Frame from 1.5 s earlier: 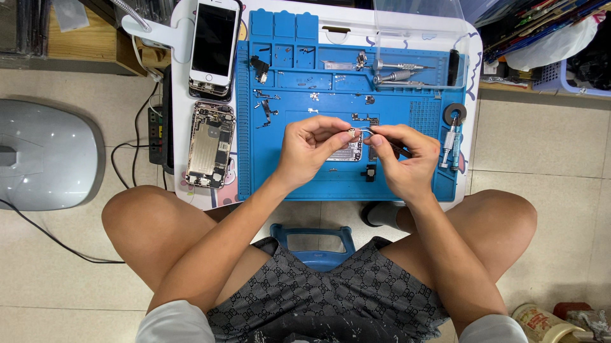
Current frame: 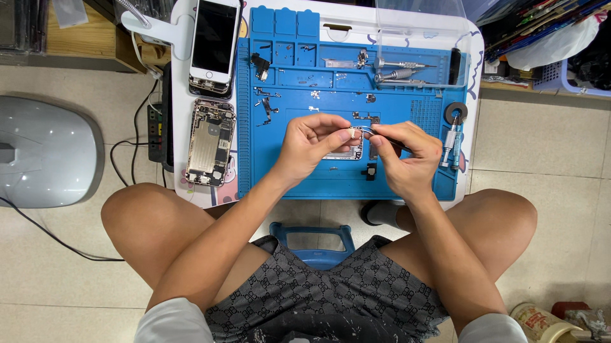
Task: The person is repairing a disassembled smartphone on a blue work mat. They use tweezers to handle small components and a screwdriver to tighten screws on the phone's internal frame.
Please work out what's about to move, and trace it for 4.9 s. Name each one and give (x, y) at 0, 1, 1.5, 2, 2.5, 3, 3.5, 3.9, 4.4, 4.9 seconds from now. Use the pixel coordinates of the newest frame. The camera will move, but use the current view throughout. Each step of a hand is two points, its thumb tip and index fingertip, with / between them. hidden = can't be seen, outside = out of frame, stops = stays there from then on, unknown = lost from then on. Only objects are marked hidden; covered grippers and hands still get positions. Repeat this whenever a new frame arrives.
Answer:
curved metal tweezers: (387, 139) (385, 141) (386, 142) (386, 142) (385, 140) (386, 138) (384, 141) (383, 140) (384, 140) (398, 118)
right hand: (372, 131)/(371, 127) (371, 135)/(370, 134) (370, 135)/(368, 133) (371, 133)/(368, 133) (371, 133)/(368, 131) (370, 132)/(369, 129) (367, 133)/(366, 131) (366, 134)/(364, 131) (367, 135)/(364, 129) (395, 116)/(395, 100)

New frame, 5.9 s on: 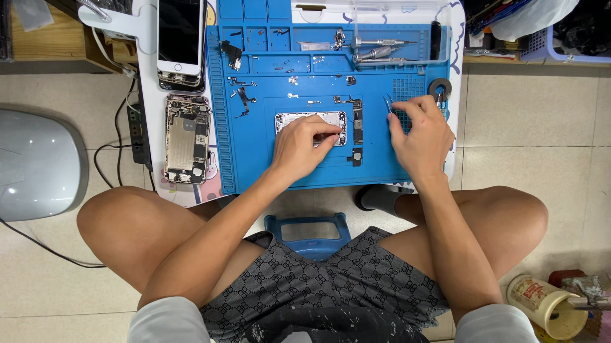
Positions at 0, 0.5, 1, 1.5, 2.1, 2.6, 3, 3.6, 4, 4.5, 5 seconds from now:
curved metal tweezers: (392, 112) (392, 110) (392, 110) (392, 110) (392, 115) (378, 111) (307, 84) (277, 64) (324, 83) (361, 103) (345, 105)
small metal phone component: hidden hidden (345, 135) (343, 136) hidden hidden hidden hidden hidden (321, 98) (317, 97)
left hand: (332, 138)/(339, 132) (340, 141)/(344, 136) (340, 139)/(342, 137) (340, 139)/(338, 134) (336, 139)/(337, 137) (336, 142)/(333, 140) (337, 142)/(331, 144) (335, 137)/(327, 140) (337, 143)/(334, 143) (320, 104)/(316, 86) (320, 104)/(315, 92)
right hand: (393, 113)/(395, 107) (356, 136)/(355, 135) (350, 138)/(351, 136) (351, 137)/(351, 135) (379, 113)/(384, 111) (376, 112)/(376, 110) (300, 87)/(299, 80) (274, 62)/(275, 58) (324, 82)/(317, 79) (359, 101)/(356, 95) (349, 103)/(342, 99)

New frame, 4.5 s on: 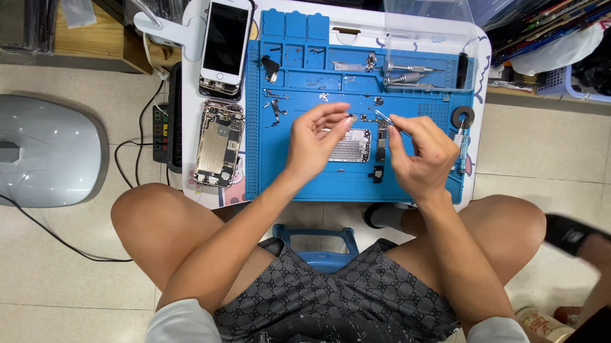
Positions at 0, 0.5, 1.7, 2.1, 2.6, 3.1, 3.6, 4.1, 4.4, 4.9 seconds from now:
curved metal tweezers: (394, 125) (380, 125) (376, 128) (380, 127) (394, 129) (393, 130) (395, 130) (394, 131) (396, 132) (408, 133)
small metal phone component: (352, 116) (350, 115) (352, 116) (353, 116) (356, 117) (356, 119) (357, 119) (357, 121) (358, 123) (361, 130)
left hand: (352, 122)/(348, 104) (352, 122)/(347, 110) (352, 120)/(353, 108) (353, 122)/(353, 110) (356, 121)/(355, 110) (357, 123)/(356, 113) (357, 124)/(356, 113) (358, 126)/(356, 113) (359, 127)/(355, 117) (364, 137)/(358, 117)
right hand: (391, 122)/(389, 116) (382, 123)/(376, 120) (380, 128)/(376, 127) (381, 126)/(375, 124) (388, 126)/(383, 121) (384, 126)/(379, 122) (385, 126)/(382, 120) (383, 126)/(379, 122) (384, 129)/(380, 125) (400, 129)/(396, 125)

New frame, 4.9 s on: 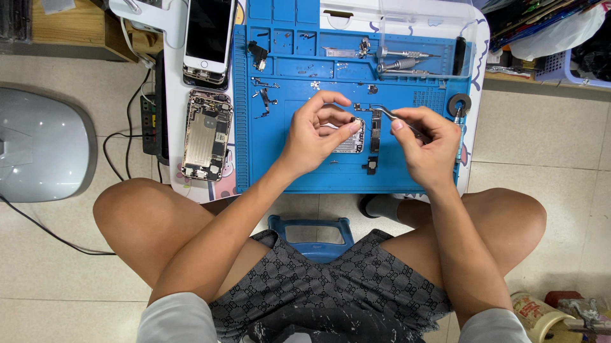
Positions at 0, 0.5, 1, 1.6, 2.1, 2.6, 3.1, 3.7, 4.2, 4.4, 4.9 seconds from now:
curved metal tweezers: (403, 123) (420, 124) (407, 125) (408, 123) (409, 120) (421, 92) (418, 98) stops
small metal phone component: (354, 120) (359, 144) (360, 148) hidden hidden hidden hidden (356, 149) stops
left hand: (357, 127)/(351, 106) (352, 146)/(359, 139) (354, 148)/(361, 144) (355, 148)/(361, 147) (354, 148)/(358, 145) (353, 150)/(355, 147) (353, 151)/(356, 148) (347, 153)/(348, 151) (348, 152)/(350, 153) stops
right hand: (395, 119)/(390, 114) (419, 127)/(419, 124) (408, 127)/(410, 126) (407, 125)/(410, 125) (408, 121)/(412, 119) (421, 96)/(425, 89) (382, 131)/(378, 130) (365, 152)/(366, 143) stops

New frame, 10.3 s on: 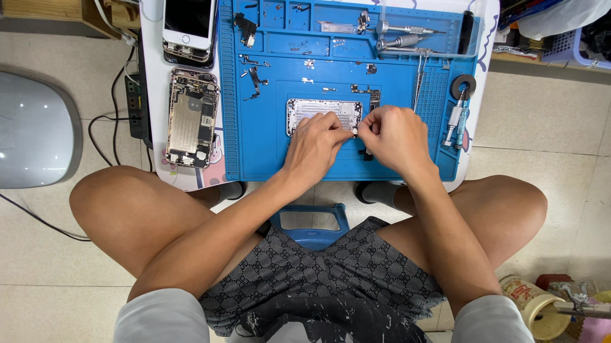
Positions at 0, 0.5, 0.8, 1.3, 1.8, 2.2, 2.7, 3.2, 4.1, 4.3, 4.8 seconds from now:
small metal phone component: (354, 131) (353, 131) (345, 130) (340, 130) (340, 131) (340, 131) (339, 131) hidden hidden hidden hidden
silver phone housing frame: (324, 117) (324, 117) (324, 117) (308, 116) stops
left hand: (342, 135)/(349, 139) (342, 135)/(348, 139) (336, 134)/(340, 137) (326, 131)/(331, 138) (325, 132)/(334, 138) (324, 132)/(333, 138) (325, 133)/(330, 137) (327, 134)/(328, 128) (331, 133)/(335, 136) (331, 133)/(335, 137) (334, 133)/(338, 127)
right hand: (366, 125)/(368, 137) (363, 124)/(369, 135) (355, 122)/(359, 134) (350, 123)/(355, 135) (354, 124)/(353, 136) (355, 123)/(353, 136) (353, 124)/(354, 136) (342, 127)/(351, 132) (349, 129)/(350, 133) (350, 129)/(351, 135) (442, 90)/(442, 92)

